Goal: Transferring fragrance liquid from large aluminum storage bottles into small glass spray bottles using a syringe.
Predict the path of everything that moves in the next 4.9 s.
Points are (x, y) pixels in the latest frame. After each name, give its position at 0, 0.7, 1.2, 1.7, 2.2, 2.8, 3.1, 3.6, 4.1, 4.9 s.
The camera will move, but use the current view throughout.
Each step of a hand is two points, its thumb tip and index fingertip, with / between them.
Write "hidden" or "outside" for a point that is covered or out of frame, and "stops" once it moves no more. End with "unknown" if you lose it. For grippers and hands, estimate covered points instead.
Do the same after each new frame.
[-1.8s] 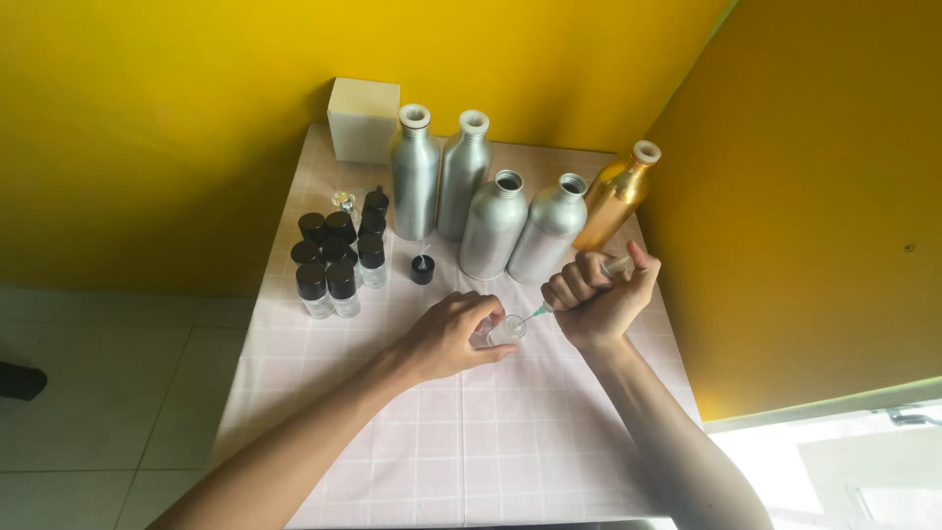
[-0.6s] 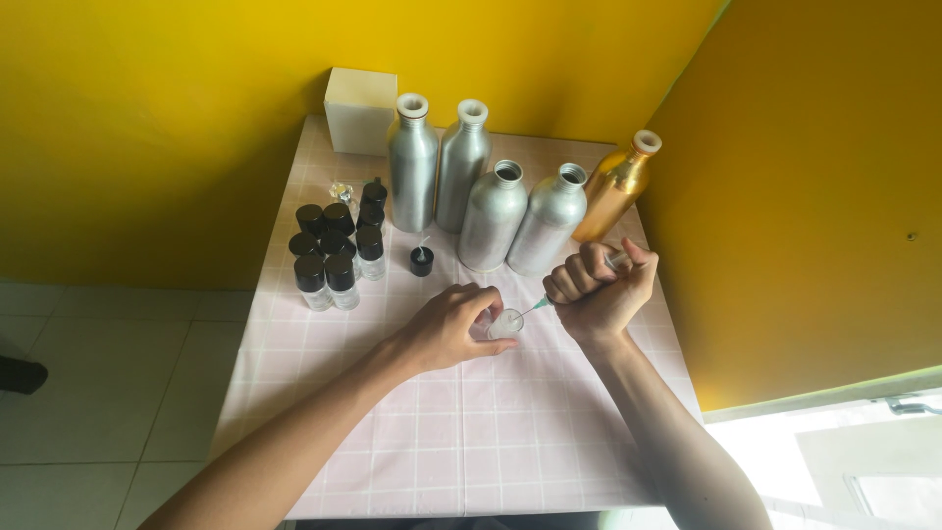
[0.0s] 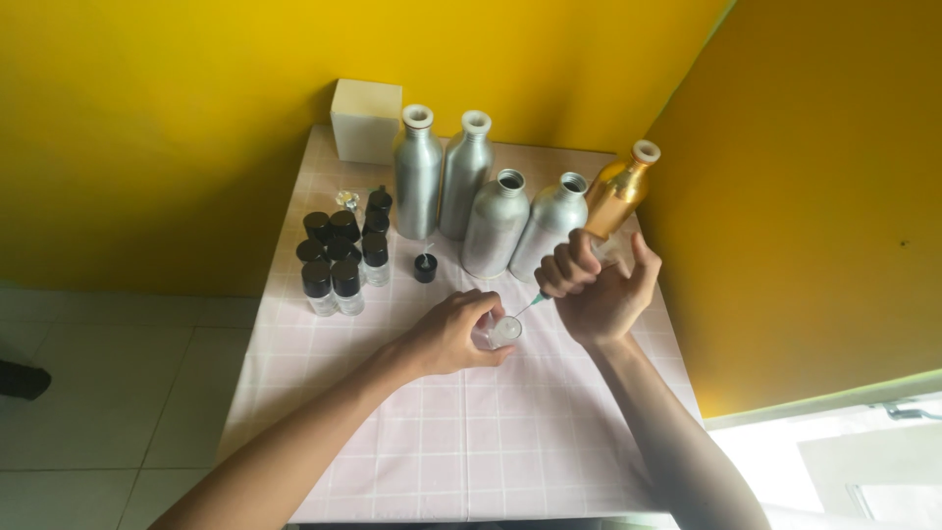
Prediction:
clear syringe with green needle hub: (574, 271) (555, 164) (566, 153) (588, 145) (540, 124) (530, 127) (530, 125) (544, 123) (555, 122) (594, 260)
right hand: (641, 235)/(601, 272) (572, 120)/(535, 125) (578, 117)/(549, 144) (634, 117)/(602, 112) (558, 93)/(532, 101) (542, 102)/(517, 114) (542, 99)/(517, 113) (579, 83)/(549, 71) (595, 85)/(553, 96) (660, 217)/(614, 267)

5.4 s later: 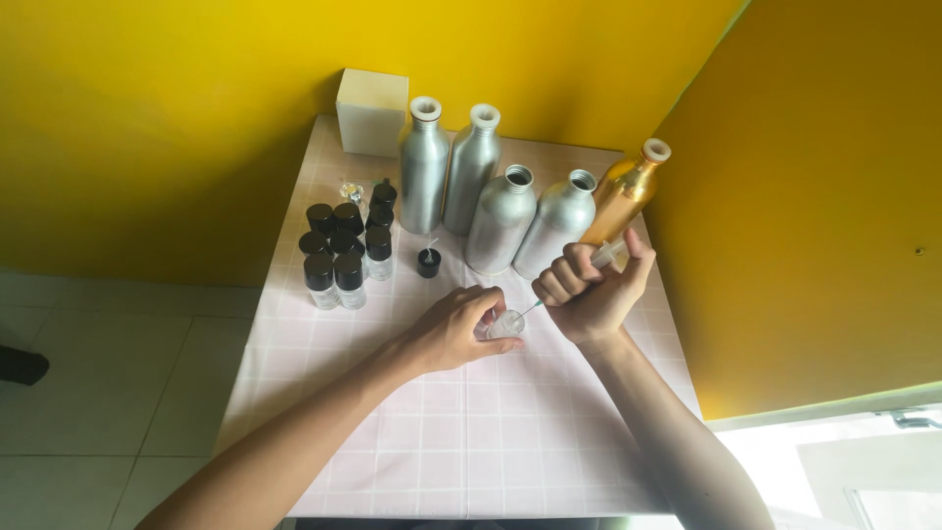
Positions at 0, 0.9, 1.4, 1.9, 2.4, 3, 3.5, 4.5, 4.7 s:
clear syringe with green needle hub: (580, 272) (576, 279) (505, 283) hidden hidden (504, 297) (504, 297) hidden hidden
small clear glass bottle: (500, 325) (500, 328) (487, 327) (482, 331) (481, 331) (484, 329) (491, 327) (485, 319) (485, 320)
black spray cap with tube: (428, 262) (428, 262) (428, 262) (428, 262) (426, 258) (543, 269) (525, 304) (505, 324) (506, 323)
left hand: (518, 349)/(495, 318) (518, 352)/(490, 322) (496, 360)/(493, 319) (486, 359)/(497, 328) (484, 360)/(487, 322) (492, 356)/(498, 322) (498, 355)/(495, 323) stops
right hand: (638, 230)/(602, 280) (630, 235)/(598, 282) (501, 294)/(499, 261) (498, 282)/(474, 261) (419, 276)/(412, 257) (519, 276)/(533, 267) (513, 316)/(516, 300) (524, 338)/(510, 323) (520, 340)/(511, 321)

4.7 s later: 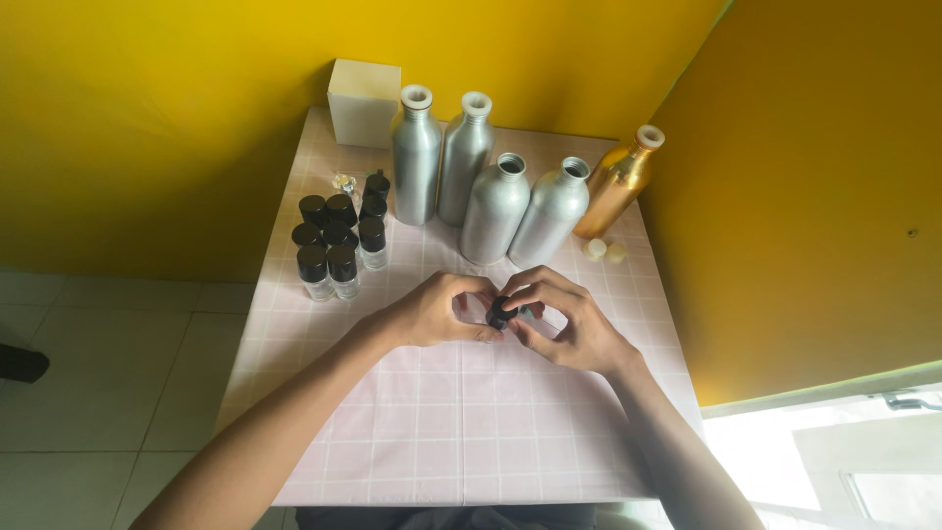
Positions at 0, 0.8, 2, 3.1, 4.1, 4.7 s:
small clear glass bottle: (480, 311) (480, 311) (481, 311) (483, 310) (636, 269) (622, 263)
black spray cap with tube: (500, 312) (501, 313) (503, 311) (504, 312) (658, 249) (643, 245)
right hand: (515, 329)/(505, 310) (513, 331)/(505, 314) (507, 327)/(516, 310) (502, 324)/(502, 296) (632, 266)/(658, 258) (616, 265)/(638, 257)

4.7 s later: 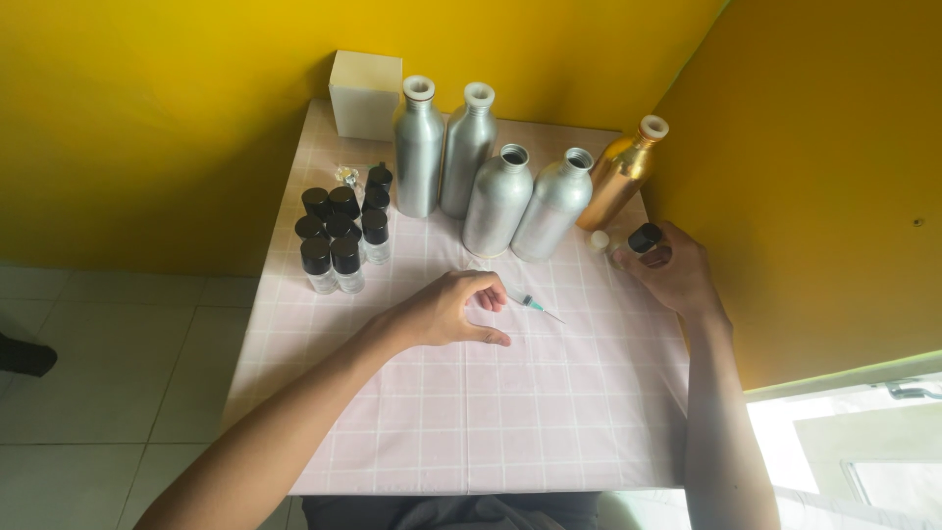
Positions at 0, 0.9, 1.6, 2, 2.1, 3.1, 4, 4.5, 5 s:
small clear glass bottle: (350, 280) (350, 280) (350, 280) (350, 280) (350, 280) (446, 276) (444, 238) (431, 243) (438, 248)
black spray cap with tube: (344, 255) (344, 255) (344, 255) (344, 255) (344, 255) (489, 262) (478, 266) hidden hidden
left hand: (507, 349)/(496, 307) (505, 338)/(494, 306) (495, 327)/(498, 296) (494, 315)/(495, 303) (495, 317)/(496, 304) (479, 262)/(484, 269) (461, 233)/(465, 246) (458, 233)/(451, 248) (465, 241)/(449, 255)
right hand: (617, 257)/(639, 249) (572, 290)/(600, 250) (480, 325)/(474, 295) (358, 299)/(343, 230) (357, 300)/(341, 239) (452, 265)/(465, 266) (468, 275)/(474, 249) (444, 272)/(444, 249) (499, 310)/(478, 265)

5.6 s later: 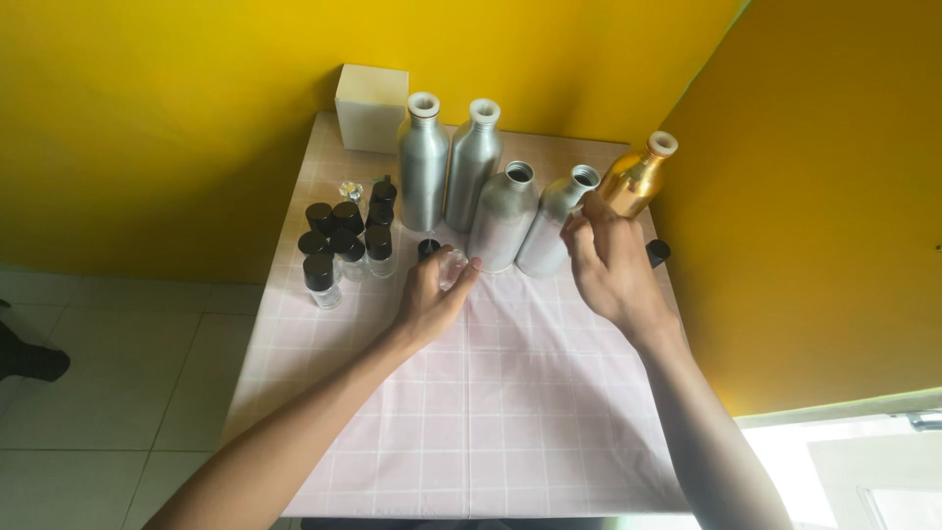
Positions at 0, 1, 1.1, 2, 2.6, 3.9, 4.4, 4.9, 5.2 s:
clear syringe with green needle hub: (586, 236) (678, 102) (683, 87) (595, 119) (609, 123) (629, 120) (617, 122) (617, 119) (629, 117)
small clear glass bottle: (450, 268) (452, 273) (454, 274) (464, 279) (465, 282) (469, 286) (471, 287) (469, 288) (464, 281)
left hand: (479, 263)/(465, 272) (484, 270)/(466, 286) (484, 271)/(467, 288) (493, 279)/(479, 288) (493, 281)/(479, 289) (498, 290)/(479, 296) (501, 291)/(482, 296) (500, 292)/(481, 297) (496, 283)/(479, 293)
right hand: (581, 218)/(575, 234) (713, 72)/(676, 78) (732, 55)/(695, 53) (605, 87)/(581, 104) (624, 90)/(598, 101) (653, 96)/(635, 107) (649, 86)/(617, 99) (650, 83)/(620, 92) (673, 79)/(630, 81)

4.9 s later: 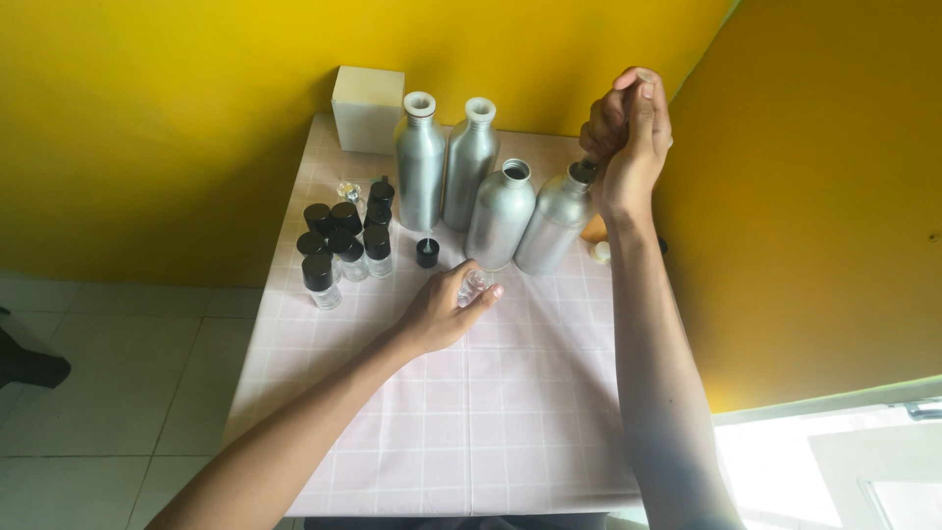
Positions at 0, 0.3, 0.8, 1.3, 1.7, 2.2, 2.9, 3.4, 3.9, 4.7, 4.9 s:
clear syringe with green needle hub: (618, 118) (630, 116) (644, 125) (718, 102) (611, 244) (613, 257) (602, 266) stops
small clear glass bottle: (471, 287) (466, 281) (466, 282) (473, 278) (485, 301) (490, 308) (496, 316) stops
left hand: (502, 291)/(482, 297) (497, 283)/(480, 292) (495, 283)/(478, 291) (495, 280)/(489, 275) (486, 272)/(510, 306) (499, 280)/(503, 303) (503, 286)/(501, 328) (504, 290)/(510, 319) (517, 309)/(510, 316) (515, 303)/(511, 324) (505, 290)/(509, 325)
right hand: (651, 82)/(621, 92) (674, 79)/(630, 80) (753, 84)/(665, 139) (858, 102)/(720, 132) (689, 208)/(633, 257) (685, 221)/(636, 267) (665, 229)/(624, 273) (659, 229)/(624, 273) stops

